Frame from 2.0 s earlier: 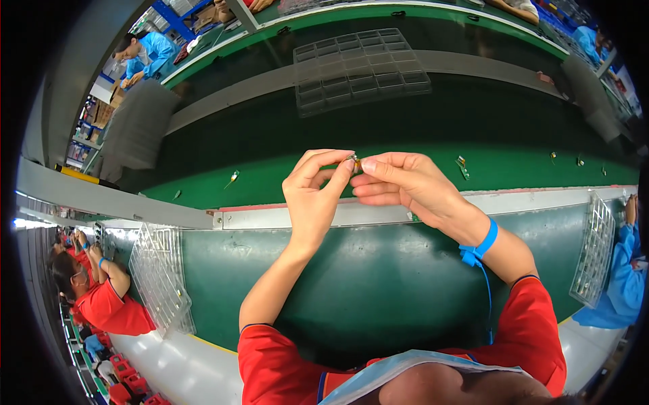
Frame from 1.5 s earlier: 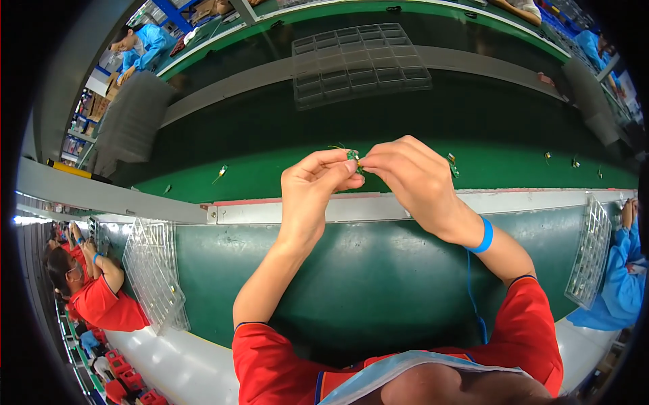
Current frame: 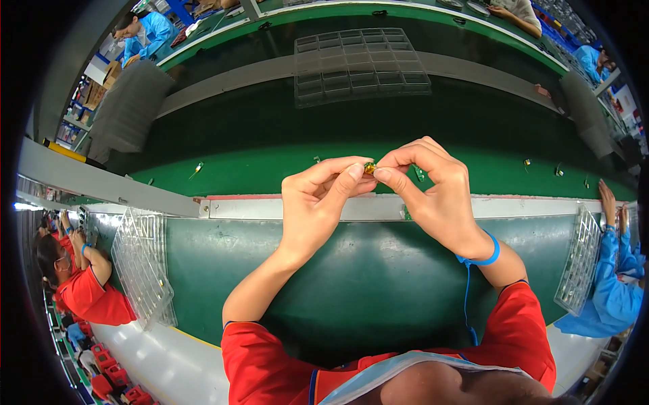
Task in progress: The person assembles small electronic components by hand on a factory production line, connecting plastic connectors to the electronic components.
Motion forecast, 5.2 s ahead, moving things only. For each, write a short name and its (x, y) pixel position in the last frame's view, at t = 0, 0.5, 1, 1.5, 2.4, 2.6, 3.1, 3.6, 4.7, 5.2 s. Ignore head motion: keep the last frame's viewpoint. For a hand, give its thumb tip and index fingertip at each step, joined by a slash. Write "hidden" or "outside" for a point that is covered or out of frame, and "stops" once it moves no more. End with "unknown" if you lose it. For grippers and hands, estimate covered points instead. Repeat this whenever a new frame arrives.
small green circuit board with wire: (369, 168) (368, 169) (368, 169) (370, 172) (381, 162) (385, 163) (378, 167) (364, 139) (402, 211) (407, 212)
small green circuit board with wire: (317, 160) (317, 160) (317, 160) (317, 160) (317, 160) (317, 160) (317, 160) (317, 160) (370, 178) (441, 129)
left hand: (359, 169)/(368, 159) (359, 172)/(364, 161) (358, 170)/(363, 161) (359, 174)/(367, 163) (367, 167)/(366, 164) (368, 163)/(366, 163) (369, 168)/(364, 169) (238, 151)/(238, 152) (370, 149)/(375, 137) (398, 131)/(404, 117)
right hand: (382, 175)/(387, 167) (379, 180)/(390, 171) (375, 179)/(381, 162) (382, 181)/(384, 166) (379, 174)/(383, 161) (380, 173)/(384, 162) (376, 176)/(374, 165) (365, 146)/(361, 139) (405, 199)/(401, 192) (418, 209)/(417, 196)

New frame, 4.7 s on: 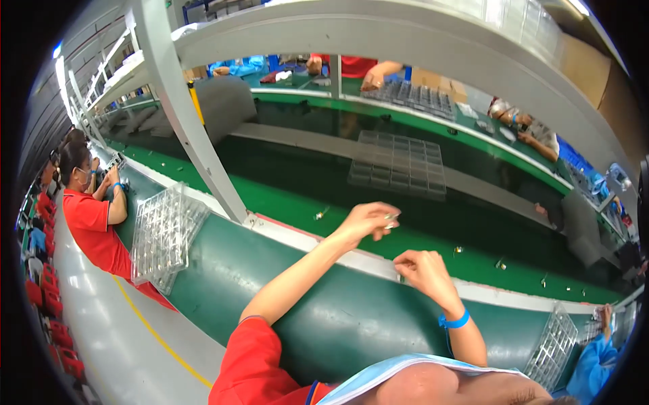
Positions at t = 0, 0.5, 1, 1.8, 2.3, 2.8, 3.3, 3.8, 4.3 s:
small green circuit board with wire: (390, 222) (424, 204) (443, 226) (428, 211) (427, 219) (429, 215) (439, 211) (448, 211) (461, 208)
left hand: (391, 221)/(396, 215) (413, 209)/(419, 202) (427, 221)/(435, 218) (416, 223)/(424, 215) (418, 225)/(424, 219) (418, 221)/(422, 215) (423, 223)/(428, 215) (423, 227)/(426, 217) (418, 222)/(421, 213)
right hand: (405, 261)/(403, 257) (412, 265)/(414, 257) outside/(526, 395) (427, 233)/(430, 223) (431, 239)/(431, 227) (427, 239)/(433, 230) (432, 230)/(434, 227) (433, 231)/(437, 227) (431, 231)/(443, 217)

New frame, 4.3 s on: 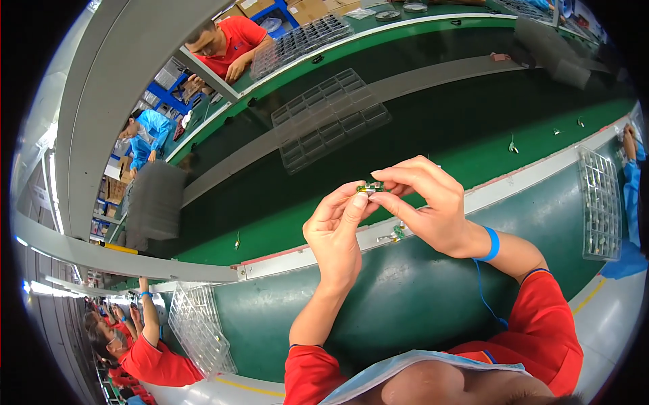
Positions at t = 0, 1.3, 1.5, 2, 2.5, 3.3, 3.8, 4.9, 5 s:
small green circuit board with wire: (370, 187) (380, 207) (383, 203) (381, 206) (382, 201) (373, 213) (352, 189) (235, 236) (229, 239)
small green circuit board with wire: (469, 157) (469, 157) (469, 157) (469, 157) (469, 157) (469, 157) (469, 157) (354, 188) (346, 194)
left hand: (360, 198)/(357, 183) (374, 210)/(371, 194) (376, 211)/(376, 195) (373, 204)/(377, 191) (373, 207)/(373, 190) (374, 216)/(373, 201) (331, 192)/(330, 184) (272, 197)/(268, 192) (296, 197)/(294, 191)
right hand: (382, 196)/(382, 175) (392, 213)/(385, 196) (393, 210)/(385, 189) (393, 209)/(390, 191) (394, 209)/(390, 192) (393, 218)/(392, 213) (363, 187)/(361, 177) (356, 189)/(353, 183) (350, 193)/(346, 187)

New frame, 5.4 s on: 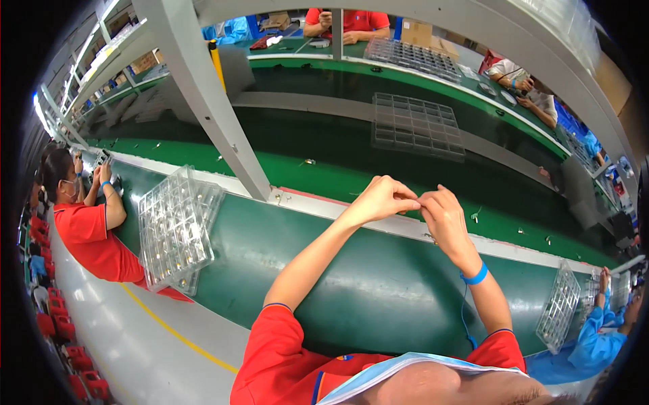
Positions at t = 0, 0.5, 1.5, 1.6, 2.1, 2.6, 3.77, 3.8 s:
small green circuit board with wire: (419, 202) (454, 183) (454, 186) (458, 188) (464, 188) (456, 199) (456, 187) (456, 187)
left hand: (415, 206)/(414, 200) (430, 186)/(432, 180) (436, 193)/(438, 187) (436, 194)/(439, 188) (450, 194)/(453, 189) (447, 188)/(449, 187) (448, 191)/(450, 182) (447, 191)/(449, 182)
right hand: (423, 207)/(422, 203) (450, 192)/(455, 175) (450, 201)/(456, 184) (451, 201)/(457, 186) (462, 194)/(466, 188) (461, 200)/(465, 196) (457, 197)/(460, 194) (456, 197)/(460, 195)

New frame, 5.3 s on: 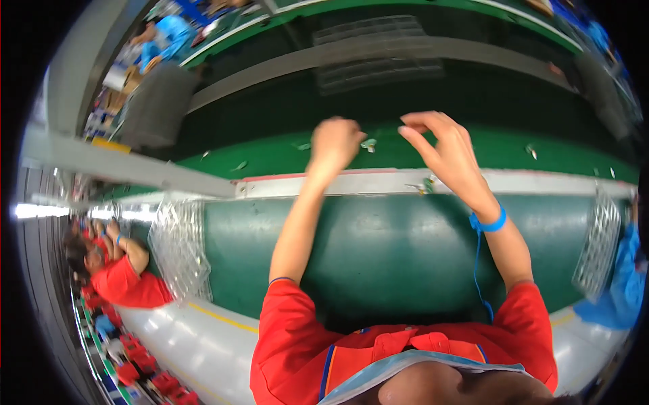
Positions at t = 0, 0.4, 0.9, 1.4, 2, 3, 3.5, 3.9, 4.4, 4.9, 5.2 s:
small green circuit board with wire: (368, 145) (395, 129) (405, 128) (406, 134) (411, 131) (418, 135) (415, 130) (416, 138) (418, 128) (414, 137) (417, 141)
left hand: (356, 135)/(350, 134) (384, 136)/(383, 132) (400, 127)/(404, 121) (401, 127)/(404, 122) (396, 127)/(399, 120) (404, 140)/(405, 125) (400, 132)/(400, 119) (405, 140)/(406, 127) (405, 126)/(410, 120) (407, 135)/(407, 126) (407, 148)/(409, 129)
right hand: (409, 132)/(412, 119) (409, 149)/(414, 133) (415, 138)/(415, 124) (416, 144)/(419, 139) (426, 141)/(430, 134) (423, 146)/(429, 144) (420, 142)/(427, 131) (420, 147)/(428, 138) (421, 144)/(427, 124) (420, 150)/(423, 133) (423, 154)/(423, 134)

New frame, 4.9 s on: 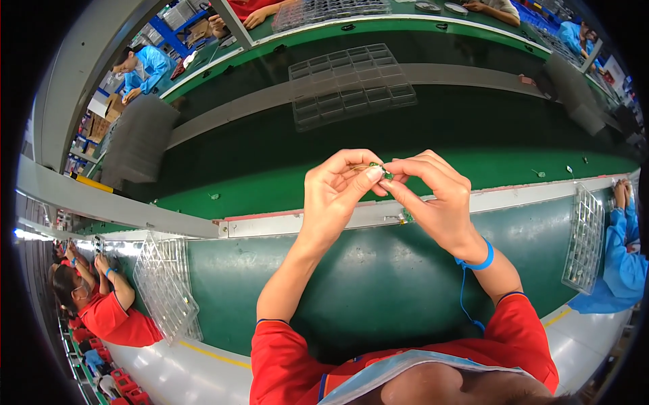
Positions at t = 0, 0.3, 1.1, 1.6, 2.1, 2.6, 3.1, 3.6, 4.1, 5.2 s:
small green circuit board with wire: (382, 172) (386, 176) (383, 177) (258, 191) stops
small green circuit board with wire: hidden hidden hidden hidden hidden (377, 179) (368, 168) (381, 193) (376, 171) (377, 174)
left hand: (376, 170)/(376, 160) (377, 182)/(378, 164) (381, 180)/(384, 165) (299, 148)/(300, 138) (306, 184)/(310, 180) (295, 188)/(301, 183) (365, 165)/(371, 150) (379, 186)/(387, 171) (372, 165)/(377, 158) (371, 171)/(372, 161)
right hand: (390, 183)/(392, 166) (394, 186)/(391, 167) (389, 191)/(392, 173) (385, 179)/(383, 160) (385, 177)/(384, 168) (388, 175)/(388, 166) (378, 183)/(383, 151) (388, 185)/(388, 173) (387, 189)/(387, 165) (390, 181)/(396, 177)

